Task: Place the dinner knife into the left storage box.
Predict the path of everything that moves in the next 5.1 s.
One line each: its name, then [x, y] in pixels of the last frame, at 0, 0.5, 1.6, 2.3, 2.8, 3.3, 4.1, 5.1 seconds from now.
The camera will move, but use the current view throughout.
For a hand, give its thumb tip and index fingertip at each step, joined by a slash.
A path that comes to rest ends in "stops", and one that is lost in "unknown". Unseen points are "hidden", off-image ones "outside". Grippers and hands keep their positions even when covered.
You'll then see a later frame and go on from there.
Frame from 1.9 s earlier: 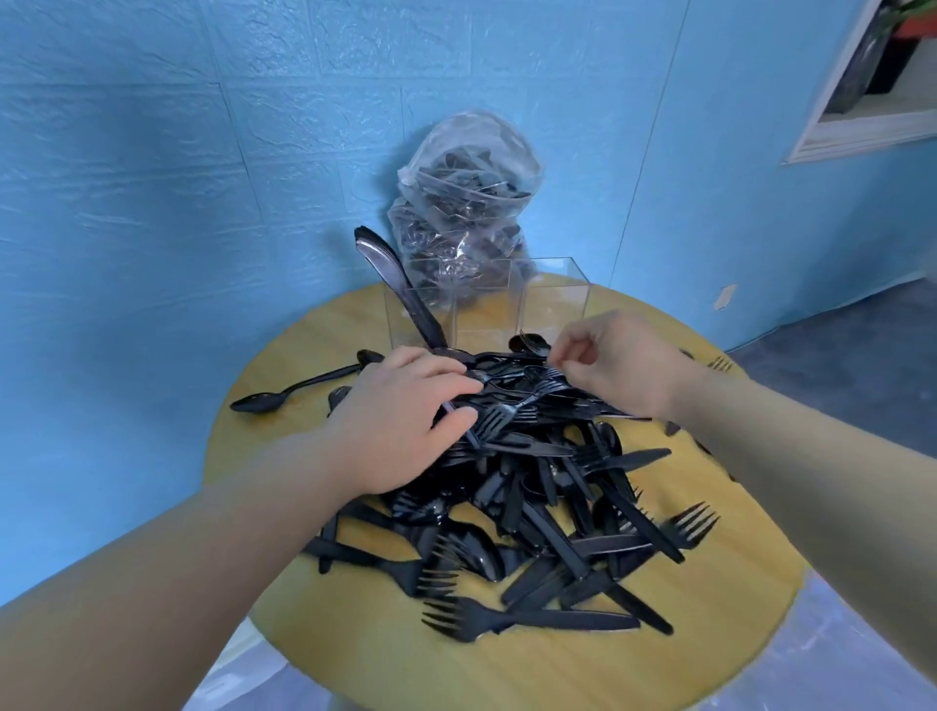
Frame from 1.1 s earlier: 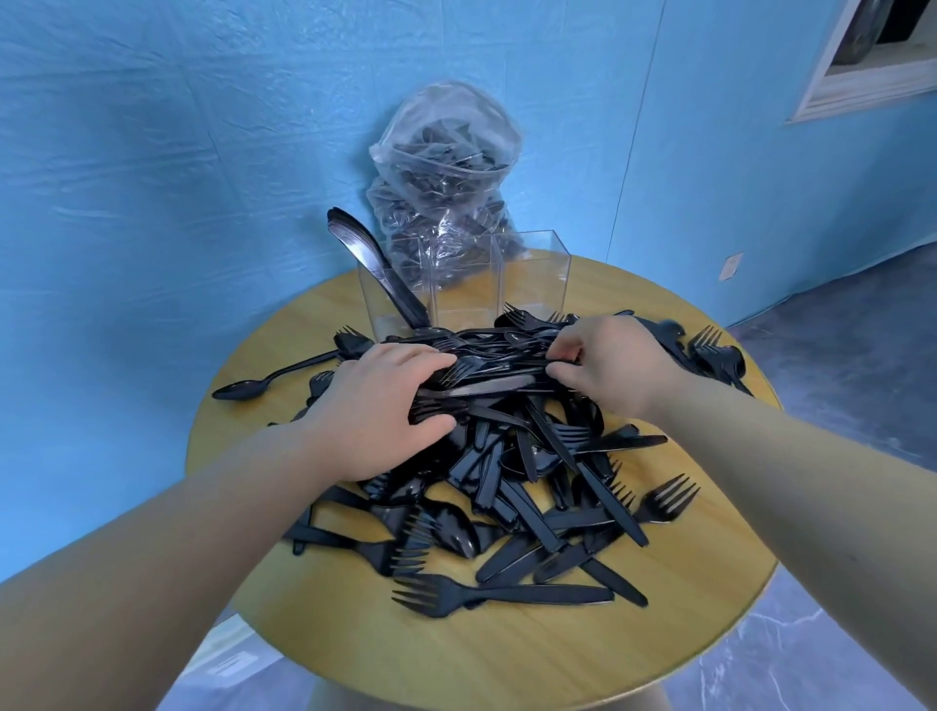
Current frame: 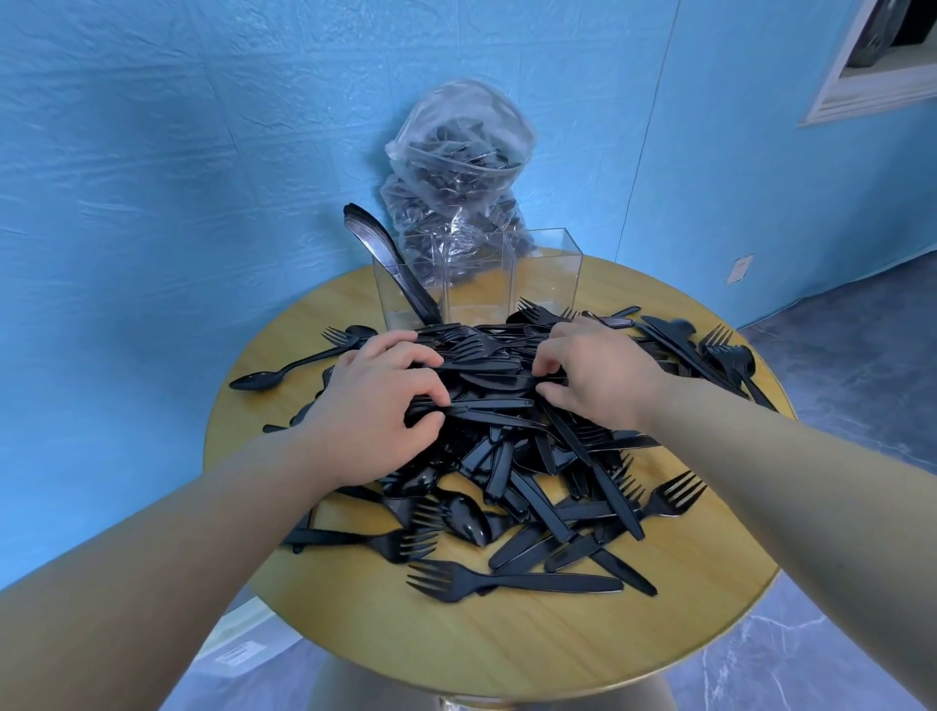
black plastic knife: [505, 383] [526, 364] [544, 313] [545, 363] [541, 396] [565, 381] [467, 374] [503, 333]
left hand: [443, 409]/[455, 403] [436, 399]/[474, 398] [427, 354]/[441, 345] [474, 424]/[479, 395] [456, 462]/[456, 400] [446, 496]/[449, 418] [436, 417]/[441, 384] [362, 354]/[378, 365]
right hand: [533, 378]/[532, 370] [543, 375]/[537, 365] [546, 320]/[545, 320] [541, 405]/[557, 403] [539, 433]/[521, 432] [562, 411]/[555, 414] [497, 390]/[467, 383] [512, 366]/[500, 340]

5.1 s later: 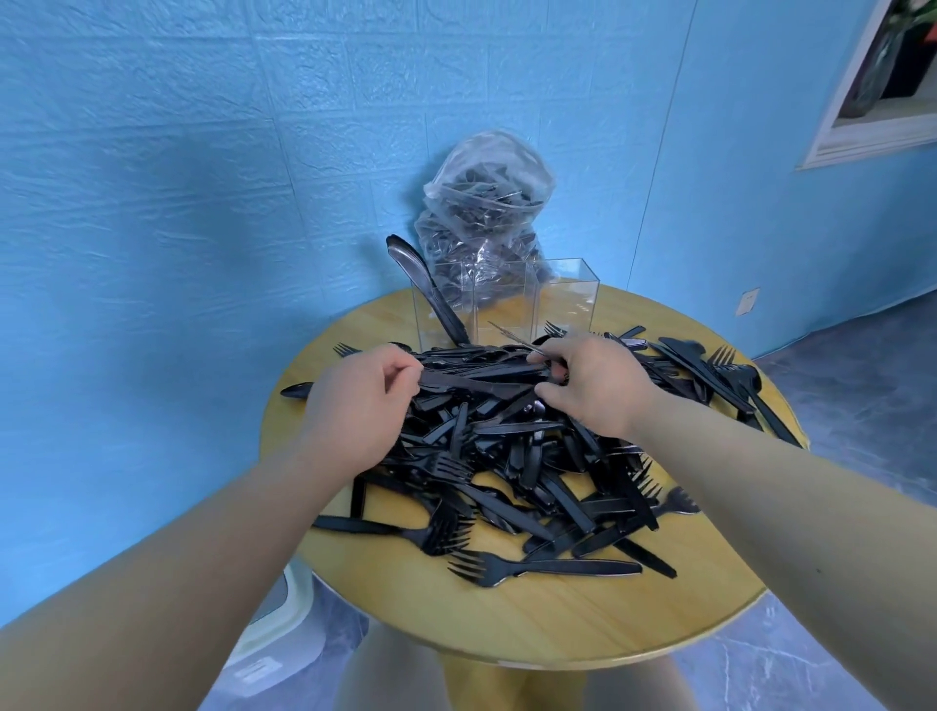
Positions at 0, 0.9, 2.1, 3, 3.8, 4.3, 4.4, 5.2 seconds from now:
black plastic knife: [530, 347] [549, 329] [574, 335] [573, 339] [491, 320] [481, 271] [476, 245] [430, 293]
black plastic knife: [457, 383] [447, 342] [472, 319] [467, 338] [471, 332] [476, 274] [472, 248] [430, 293]
left hand: [408, 361]/[421, 372] [399, 347]/[406, 367] [438, 339]/[438, 364] [433, 339]/[425, 367] [448, 341]/[441, 365] [448, 283]/[473, 273] [442, 266]/[463, 244] [393, 308]/[421, 277]
right hand: [538, 377]/[526, 354] [552, 339]/[549, 358] [527, 321]/[533, 310] [565, 287]/[534, 309] [503, 309]/[531, 288] [503, 263]/[500, 257] [498, 234]/[495, 230] [427, 276]/[419, 271]

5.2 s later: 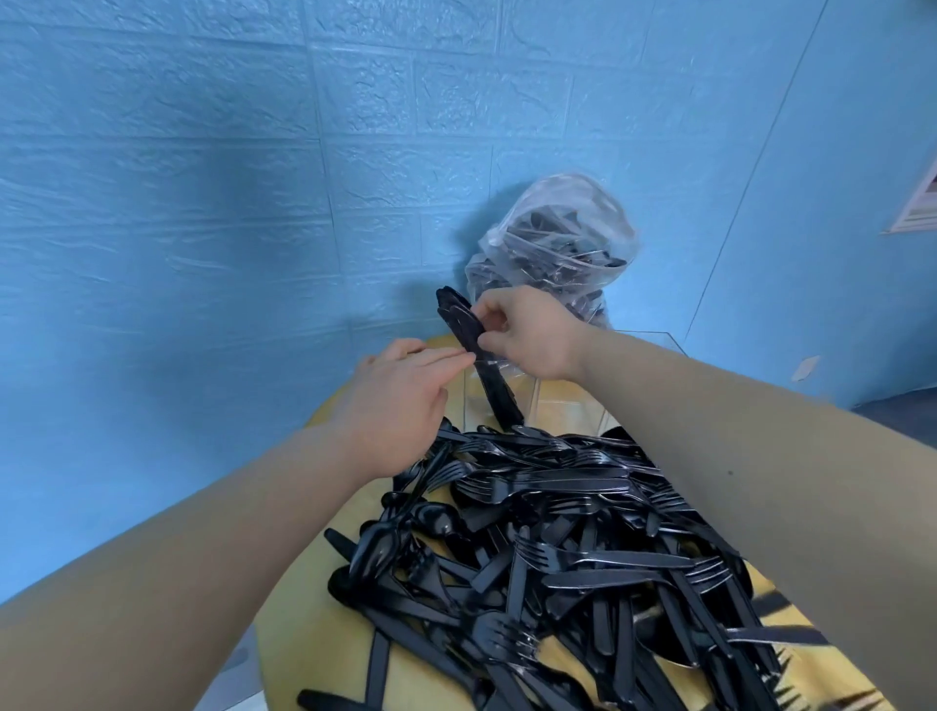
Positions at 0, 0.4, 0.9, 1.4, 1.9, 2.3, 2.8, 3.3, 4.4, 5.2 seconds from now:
black plastic knife: hidden hidden hidden hidden hidden [478, 492] [410, 506] [454, 509] [412, 468] [414, 474]
left hand: [440, 380]/[477, 343] [431, 385]/[472, 341] [394, 419]/[428, 388] [451, 518]/[452, 463] [501, 510]/[493, 477] [459, 495]/[469, 478] [380, 505]/[411, 481] [426, 506]/[433, 473] [365, 475]/[367, 474] [354, 501]/[364, 501]
right hand: [483, 342]/[474, 334] [476, 344]/[474, 330] [509, 403]/[506, 405] [582, 493]/[565, 467] [612, 453]/[607, 447] [619, 467]/[609, 452] [538, 519]/[542, 472] [545, 492]/[558, 472] [546, 473]/[556, 480] [472, 498]/[470, 476]

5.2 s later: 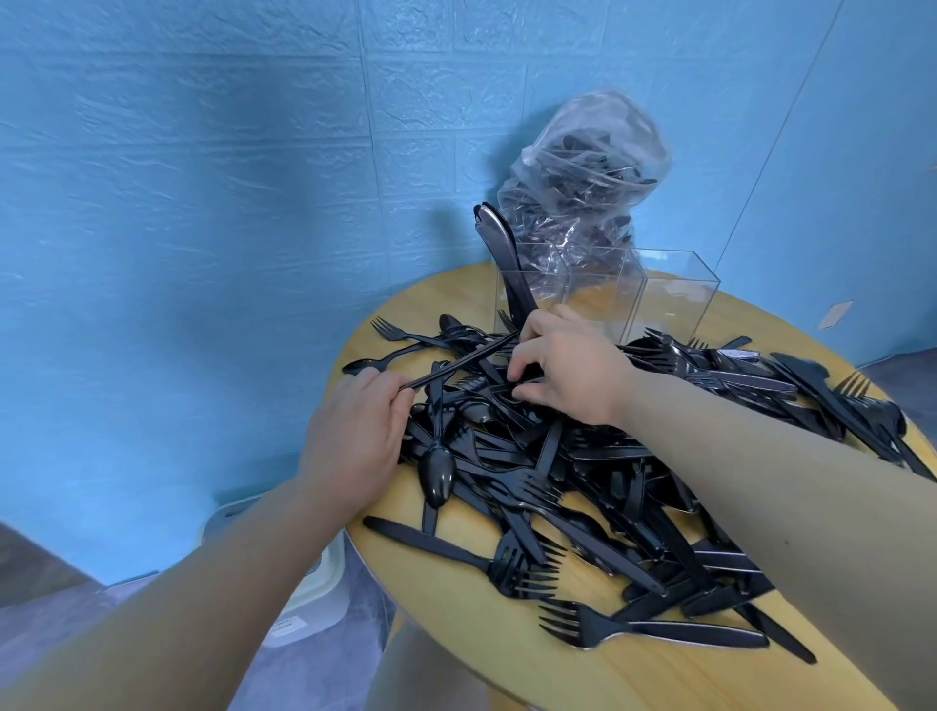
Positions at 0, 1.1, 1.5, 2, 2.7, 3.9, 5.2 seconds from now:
black plastic knife: [454, 367] [535, 299] [573, 323] [592, 354] [588, 322] [542, 239] [513, 271]
left hand: [404, 385]/[410, 390] [487, 305]/[483, 332] [519, 320]/[511, 351] [573, 366]/[536, 392] [551, 320]/[524, 350] [474, 291]/[502, 253] [502, 398]/[508, 347]
right hand: [505, 389]/[502, 373] [639, 342]/[614, 338] [623, 388]/[630, 396] [612, 357]/[632, 343] [658, 312]/[635, 273] [548, 199]/[542, 208] [557, 330]/[554, 325]

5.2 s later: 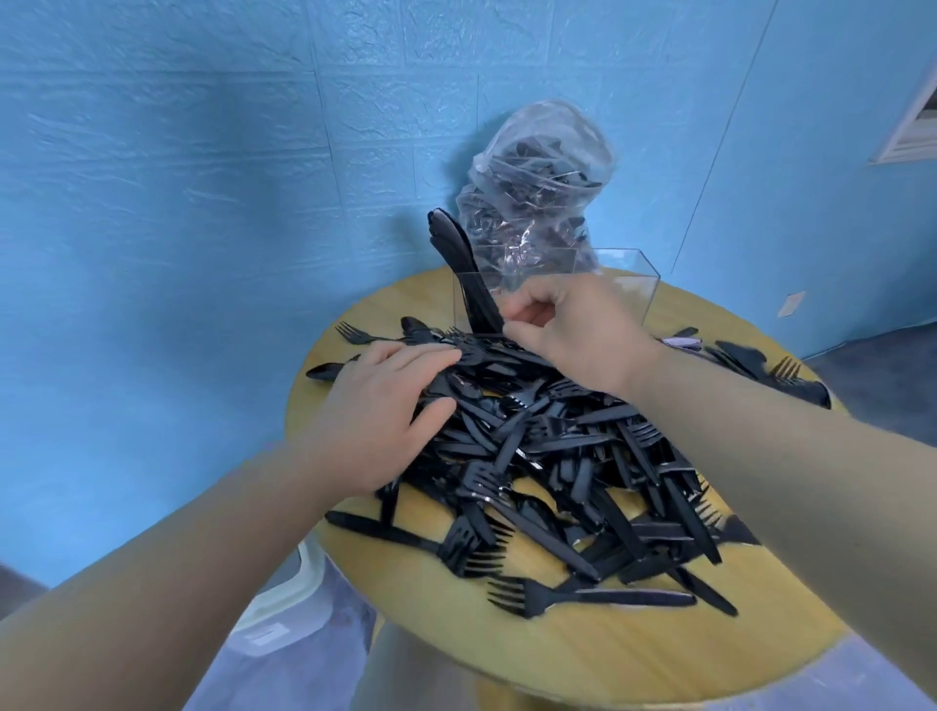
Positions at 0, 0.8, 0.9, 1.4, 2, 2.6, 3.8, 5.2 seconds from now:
left hand: [453, 392]/[460, 344] [463, 527]/[457, 445] [467, 517]/[461, 436] [481, 507]/[474, 429] [592, 545]/[598, 513] [631, 500]/[620, 494] [590, 432]/[585, 421] [574, 438]/[570, 405]
right hand: [504, 326]/[500, 322] [544, 431]/[530, 400] [559, 416]/[543, 383] [602, 436]/[593, 404] [750, 500]/[736, 502] [761, 496]/[742, 476] [700, 420]/[669, 406] [616, 424]/[627, 413]

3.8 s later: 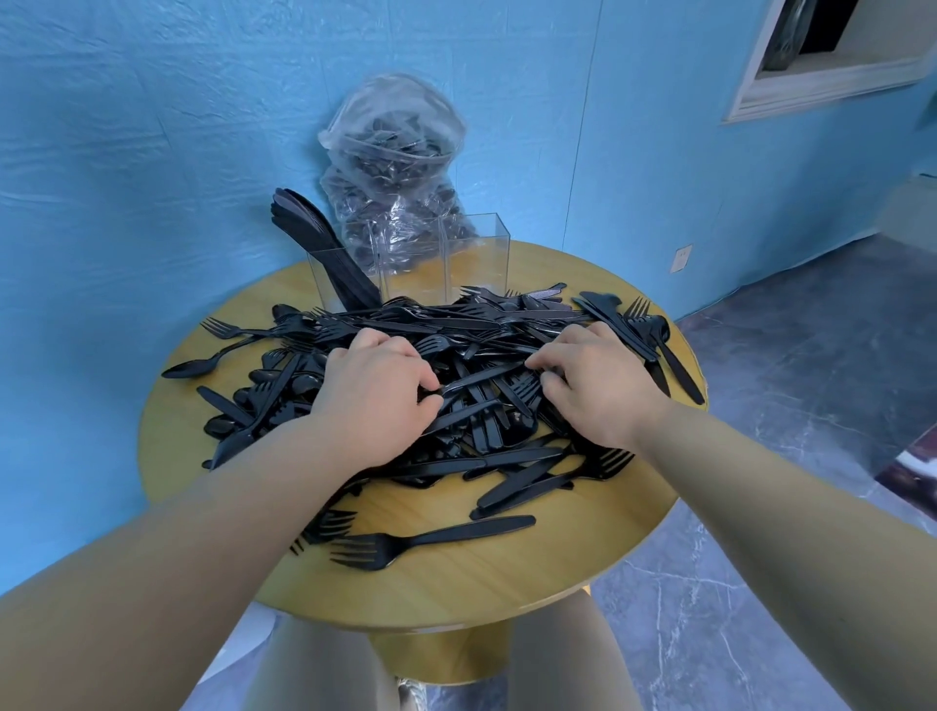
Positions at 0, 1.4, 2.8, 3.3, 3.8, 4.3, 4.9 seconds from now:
bunch of black plastic cutlery: hidden hidden hidden hidden [478, 374] [464, 334] [402, 386]
left hand: [445, 387]/[445, 379] [427, 394]/[430, 366] [457, 405]/[466, 389] [448, 416]/[445, 380] [449, 416]/[438, 361] [422, 375]/[408, 312] [348, 377]/[358, 349]
right hand: [542, 361]/[521, 354] [475, 377]/[489, 367] [499, 365]/[515, 361] [469, 405]/[499, 389] [493, 387]/[485, 357] [501, 348]/[486, 327] [446, 393]/[433, 376]

